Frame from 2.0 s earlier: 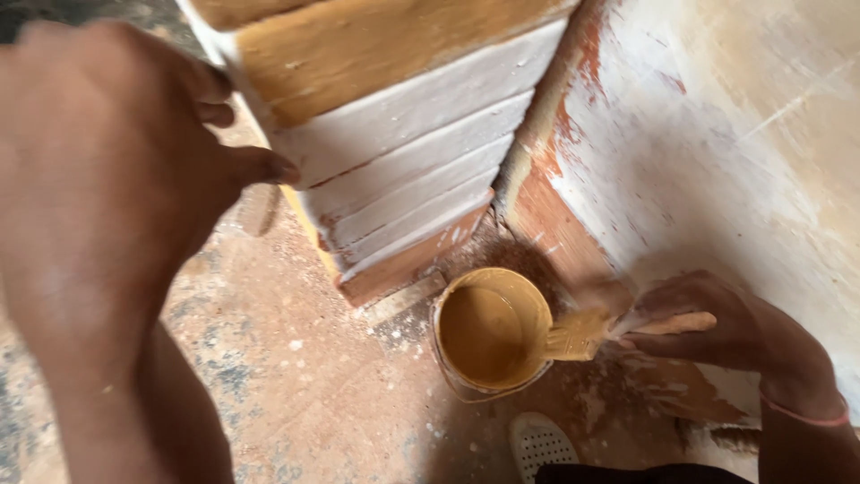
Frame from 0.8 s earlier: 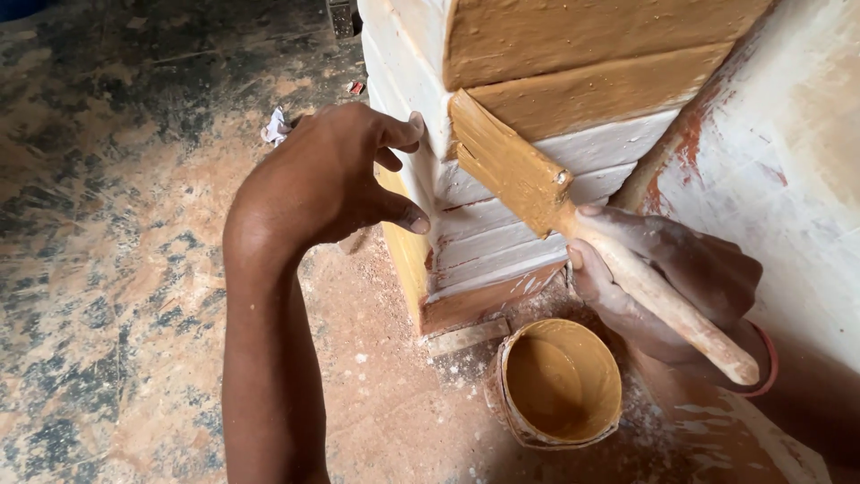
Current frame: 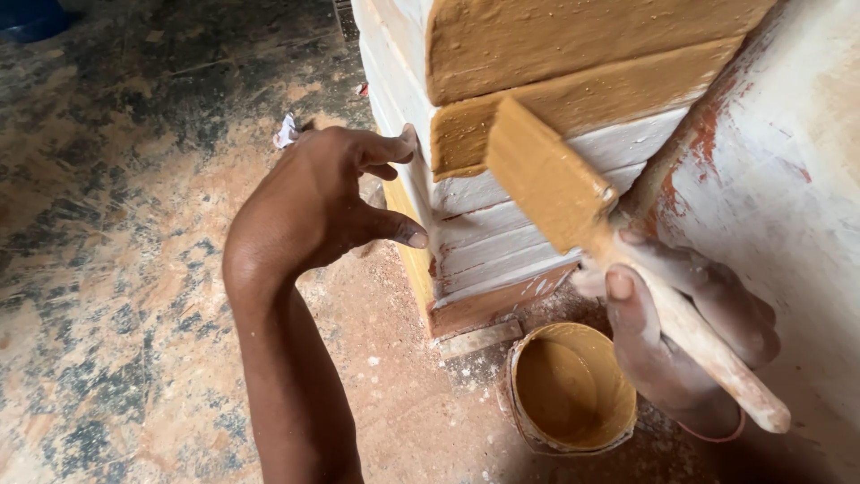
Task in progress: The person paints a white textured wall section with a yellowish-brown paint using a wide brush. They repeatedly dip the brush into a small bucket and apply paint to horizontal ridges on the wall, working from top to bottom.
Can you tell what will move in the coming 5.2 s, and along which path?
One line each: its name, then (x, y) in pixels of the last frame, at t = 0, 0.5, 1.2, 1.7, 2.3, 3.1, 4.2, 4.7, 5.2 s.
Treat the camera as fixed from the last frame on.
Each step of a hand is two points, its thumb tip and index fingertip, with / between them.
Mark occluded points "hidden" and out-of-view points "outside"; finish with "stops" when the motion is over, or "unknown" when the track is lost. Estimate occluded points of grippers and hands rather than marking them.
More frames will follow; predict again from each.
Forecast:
wide paintbrush with wooden handle: (611, 246) (593, 250) (691, 246) (688, 249) (569, 224) (635, 270) (553, 248) (588, 242) (652, 248)
left hand: (414, 233)/(410, 154) (482, 334)/(499, 324) (518, 289)/(503, 313) (386, 158)/(363, 231) (447, 225)/(399, 110) (429, 214)/(409, 123) (432, 210)/(399, 135) (431, 213)/(400, 137) (432, 213)/(400, 142)
right hand: (615, 249)/(633, 232) (551, 267)/(570, 244) (696, 281)/(726, 254) (699, 270)/(733, 244) (583, 252)/(587, 219) (643, 297)/(669, 267) (562, 271)/(570, 251) (593, 259)/(605, 243) (652, 258)/(665, 251)

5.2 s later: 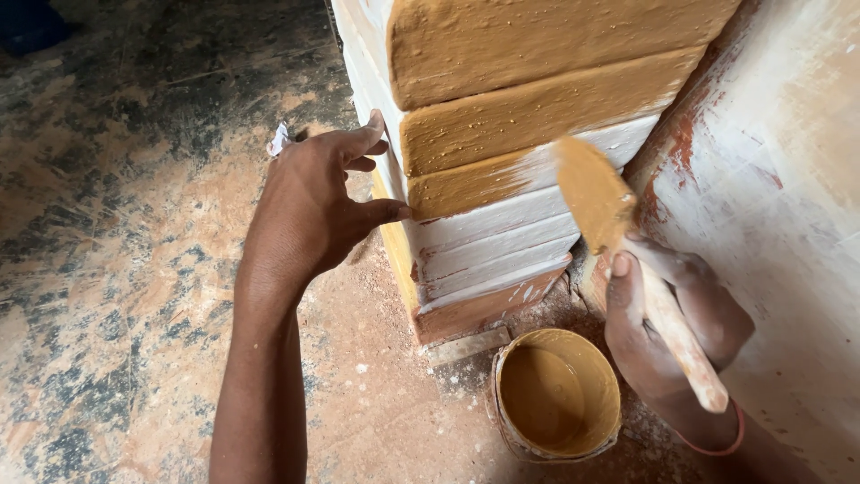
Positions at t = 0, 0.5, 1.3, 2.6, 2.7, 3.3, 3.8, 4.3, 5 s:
wide paintbrush with wooden handle: (623, 251) (517, 292) (534, 257) (704, 240) (706, 242) (573, 279) (684, 240) (711, 223) (579, 278)
left hand: (409, 217)/(377, 147) (395, 213)/(386, 150) (402, 213)/(380, 139) (392, 221)/(364, 150) (397, 220)/(367, 151) (395, 228)/(369, 164) (392, 222)/(350, 149) (394, 220)/(362, 159) (392, 219)/(361, 155)
right hand: (625, 261)/(636, 255) (531, 320)/(529, 296) (541, 282)/(546, 260) (699, 239)/(709, 231) (699, 240)/(711, 233) (584, 290)/(597, 285) (652, 255)/(681, 246) (652, 249)/(693, 237) (599, 303)/(597, 279)

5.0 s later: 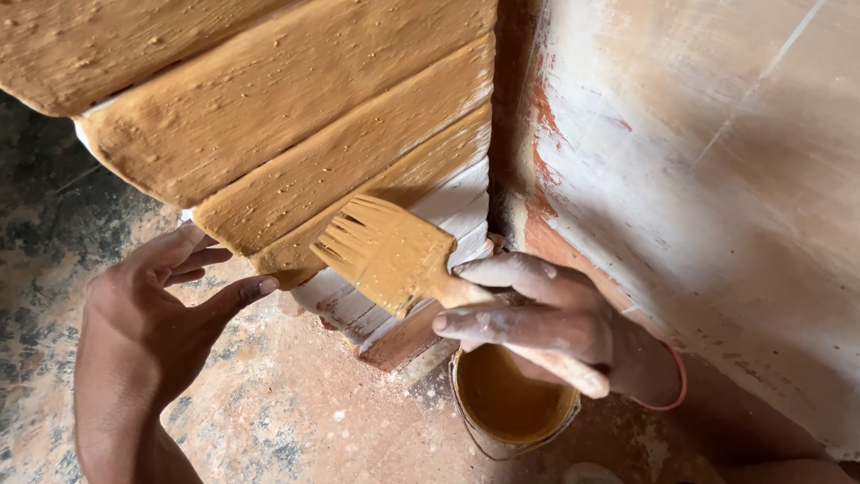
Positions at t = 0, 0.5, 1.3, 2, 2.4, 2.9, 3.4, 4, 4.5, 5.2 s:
wide paintbrush with wooden handle: (450, 289) (551, 200) (533, 221) (597, 199) (449, 314) (600, 190) (445, 318) (501, 256) (379, 354) (391, 372)
left hand: (263, 288)/(208, 235) (263, 287)/(198, 231) (267, 288)/(217, 234) (267, 286)/(203, 230) (269, 290)/(228, 238) (270, 285)/(217, 231) (269, 289)/(225, 238) (266, 274)/(225, 228) (227, 252)/(228, 225) (226, 244)/(230, 222)
right hand: (479, 306)/(465, 285) (545, 230)/(535, 217) (554, 273)/(525, 226) (588, 210)/(574, 185) (474, 344)/(458, 333) (569, 221)/(557, 201) (461, 347)/(448, 335) (507, 285)/(488, 257) (402, 415)/(379, 371) (414, 418)/(404, 391)

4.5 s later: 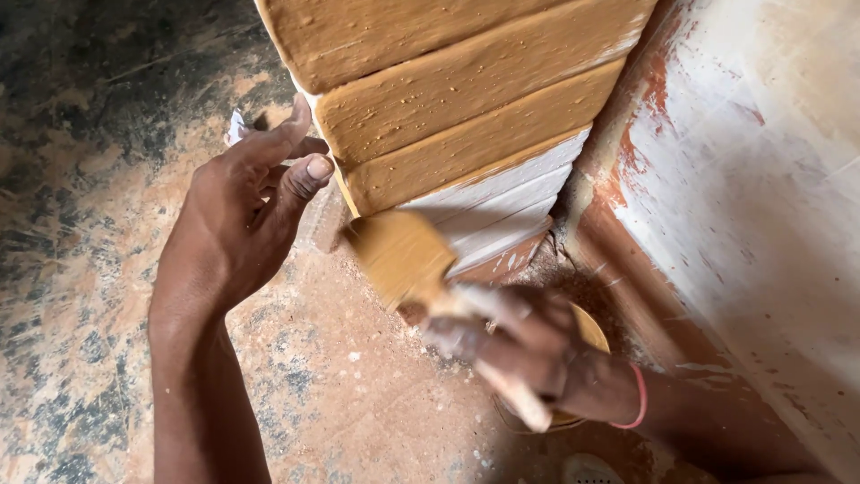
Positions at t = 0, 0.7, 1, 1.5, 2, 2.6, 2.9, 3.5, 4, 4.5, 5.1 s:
wide paintbrush with wooden handle: (441, 307) (450, 327) (531, 249) (637, 217) (572, 252) (563, 251) (567, 253) (560, 256) (667, 207) (534, 289) (631, 230)
left hand: (318, 168)/(312, 144) (320, 159)/(316, 141) (308, 167)/(311, 150) (317, 164)/(310, 161) (317, 168)/(307, 160) (317, 166)/(310, 165) (322, 171)/(314, 168) (317, 166)/(315, 158) (317, 166)/(311, 159) (317, 169)/(312, 162) (320, 163)/(322, 153)
right hand: (455, 372)/(440, 323) (468, 376)/(461, 348) (546, 285)/(534, 264) (641, 231)/(623, 218) (581, 282)/(569, 271) (569, 283)/(553, 267) (579, 297)/(559, 274) (565, 296)/(560, 271) (662, 227)/(650, 209) (551, 319)/(541, 305) (631, 243)/(612, 228)

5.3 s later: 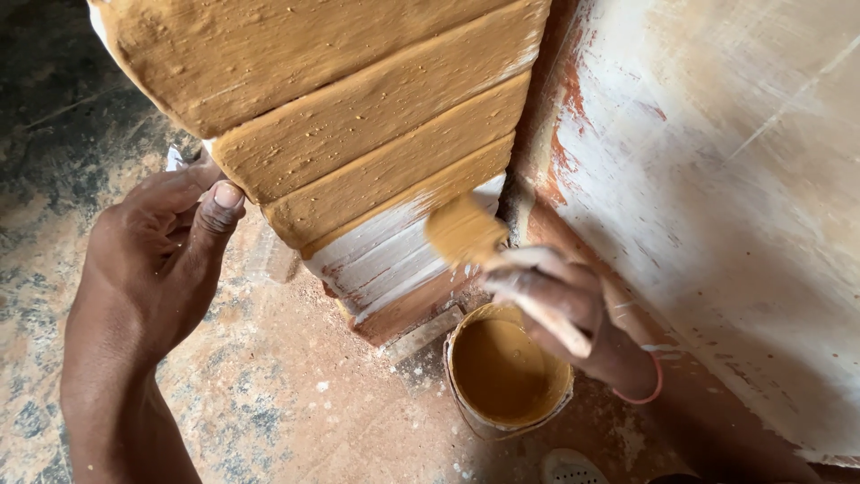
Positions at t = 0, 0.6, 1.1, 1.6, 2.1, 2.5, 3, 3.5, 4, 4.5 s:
wide paintbrush with wooden handle: (497, 266) (572, 219) (436, 337) (558, 234) (443, 314) (539, 245) (432, 339) (526, 259) (448, 308) (548, 292)
left hand: (240, 199)/(244, 187) (234, 199)/(236, 185) (233, 200)/(235, 183) (233, 196)/(242, 183) (231, 193)/(240, 175) (238, 194)/(241, 182) (239, 195)/(247, 180) (240, 195)/(246, 182) (240, 202)/(237, 188) (240, 223)/(237, 185)
right hand: (510, 289)/(499, 283) (571, 233)/(557, 224) (488, 387)/(451, 360) (574, 252)/(550, 239) (483, 355)/(459, 331) (548, 271)/(531, 253) (464, 359)/(446, 338) (530, 288)/(510, 265) (456, 342)/(440, 322) (541, 296)/(539, 291)

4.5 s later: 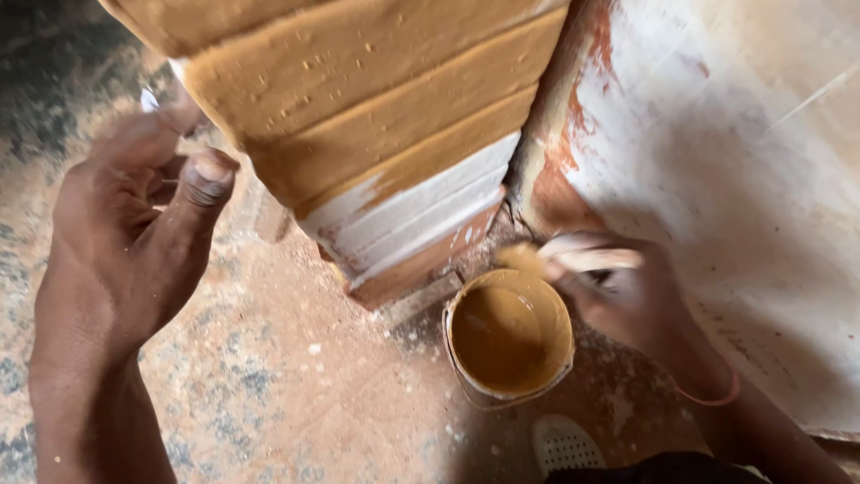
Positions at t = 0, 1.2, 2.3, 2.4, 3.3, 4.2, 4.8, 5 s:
wide paintbrush with wooden handle: (558, 261) (578, 255) (590, 255) (594, 252) (521, 285) (458, 320) (432, 306) (431, 280)
left hand: (227, 168)/(222, 125) (455, 414)/(474, 381) (470, 423)/(488, 401) (469, 425)/(486, 398) (510, 379)/(520, 351) (475, 375)/(475, 368) (265, 364)/(281, 291) (259, 325)/(266, 234)
right hand: (550, 265)/(548, 260) (576, 240)/(577, 242) (591, 215)/(595, 245) (599, 207)/(600, 236) (577, 331)/(554, 291) (466, 342)/(457, 329) (435, 297)/(433, 343) (433, 266)/(436, 313)

